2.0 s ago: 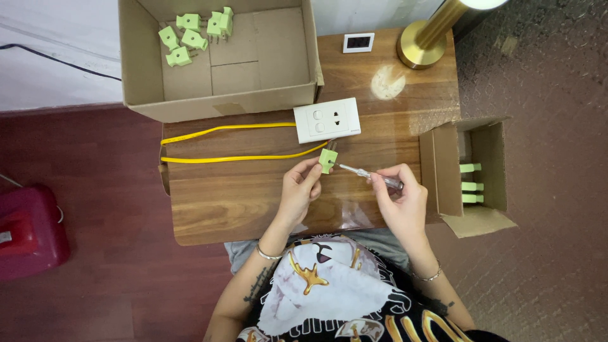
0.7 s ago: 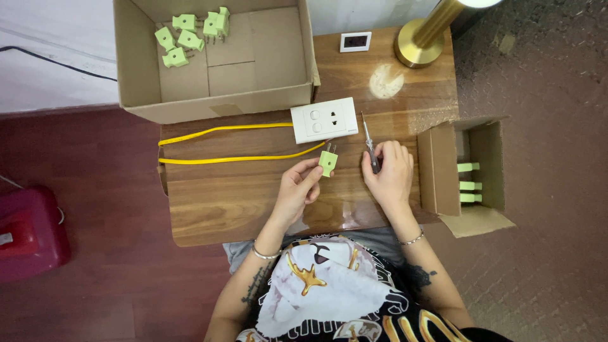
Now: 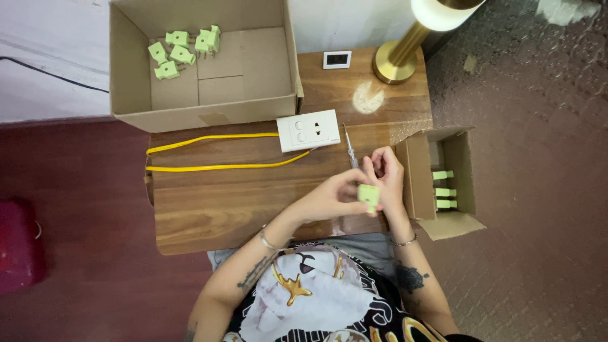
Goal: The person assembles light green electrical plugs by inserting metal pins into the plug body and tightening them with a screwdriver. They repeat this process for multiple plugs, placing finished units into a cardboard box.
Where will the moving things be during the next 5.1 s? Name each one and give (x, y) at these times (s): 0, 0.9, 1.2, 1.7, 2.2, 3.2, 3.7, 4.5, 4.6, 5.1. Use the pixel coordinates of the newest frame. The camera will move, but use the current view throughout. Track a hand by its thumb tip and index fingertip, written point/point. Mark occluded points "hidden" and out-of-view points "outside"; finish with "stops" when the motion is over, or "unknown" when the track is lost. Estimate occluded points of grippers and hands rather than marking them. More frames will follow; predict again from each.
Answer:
light green plug: (215, 37) (215, 37) (215, 37) (215, 37) (215, 37) (215, 37) (233, 41) (270, 48) (287, 75) (306, 171)
left hand: (372, 209)/(374, 188) (447, 166)/(442, 168) (429, 171)/(437, 171) (423, 181)/(427, 175) (427, 180)/(431, 181) (435, 171)/(445, 169) (235, 48)/(242, 48) (261, 55)/(255, 42) (278, 84)/(273, 69) (303, 181)/(311, 153)

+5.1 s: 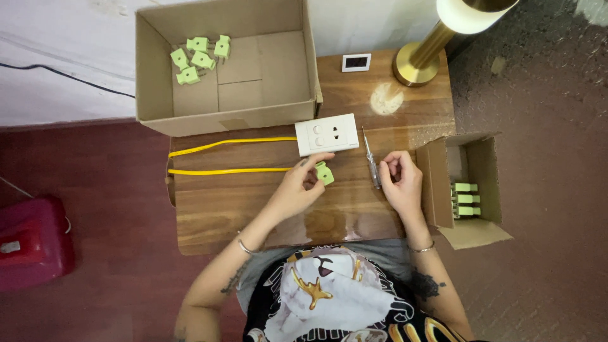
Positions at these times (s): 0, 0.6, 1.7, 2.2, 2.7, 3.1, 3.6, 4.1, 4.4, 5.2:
clear-handled screwdriver: (371, 159) (371, 159) (370, 162) (384, 166) (356, 166) (350, 167) (348, 169) (339, 173) (348, 172) (340, 175)
left hand: (321, 184)/(330, 156) (339, 187)/(328, 176) stops
right hand: (383, 163)/(386, 163) (383, 163)/(386, 162) (367, 171)/(378, 170) (379, 166)/(389, 166) (347, 168)/(352, 161) (341, 169)/(345, 159) (334, 171)/(343, 162) (330, 173)/(331, 170) (352, 174)/(332, 163) (341, 175)/(328, 171)

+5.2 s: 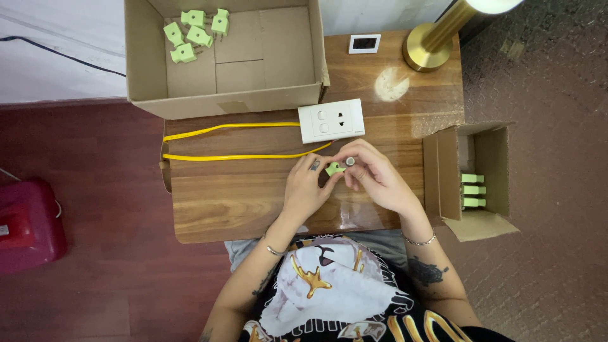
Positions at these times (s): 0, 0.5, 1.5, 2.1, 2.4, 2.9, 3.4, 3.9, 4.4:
right hand: (349, 164)/(335, 159) (342, 170)/(341, 159) (345, 161)/(335, 155) (335, 171)/(344, 160) (345, 164)/(339, 155) (331, 180)/(341, 163) (348, 165)/(331, 163) (332, 179)/(341, 164) (351, 160)/(335, 153)

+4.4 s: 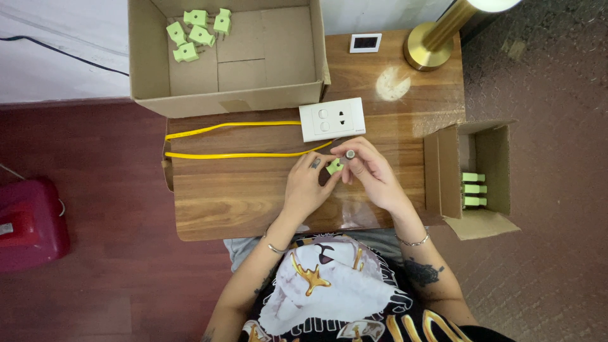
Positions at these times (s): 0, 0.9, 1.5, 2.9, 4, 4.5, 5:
clear-handled screwdriver: (347, 157) (344, 159) (343, 160) (390, 138) (384, 135) stops
right hand: (351, 158)/(335, 151) (346, 159)/(335, 154) (336, 166)/(337, 154) (393, 149)/(397, 152) (361, 167)/(355, 163) (362, 165)/(358, 156) (362, 165)/(357, 156)

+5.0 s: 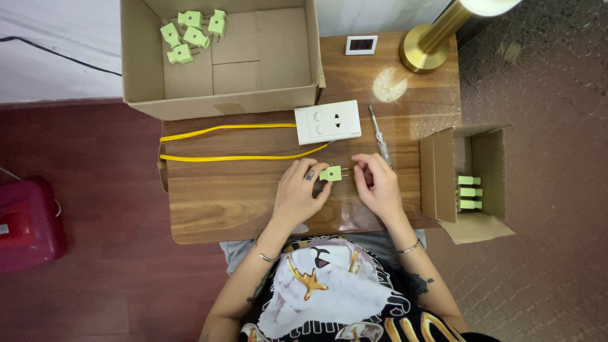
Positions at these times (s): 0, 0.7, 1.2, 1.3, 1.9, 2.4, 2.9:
right hand: (357, 168)/(352, 159) (337, 186)/(336, 167) (338, 185)/(336, 170) (338, 185)/(336, 170) (348, 168)/(348, 150) (352, 163)/(347, 152) (351, 165)/(343, 155)

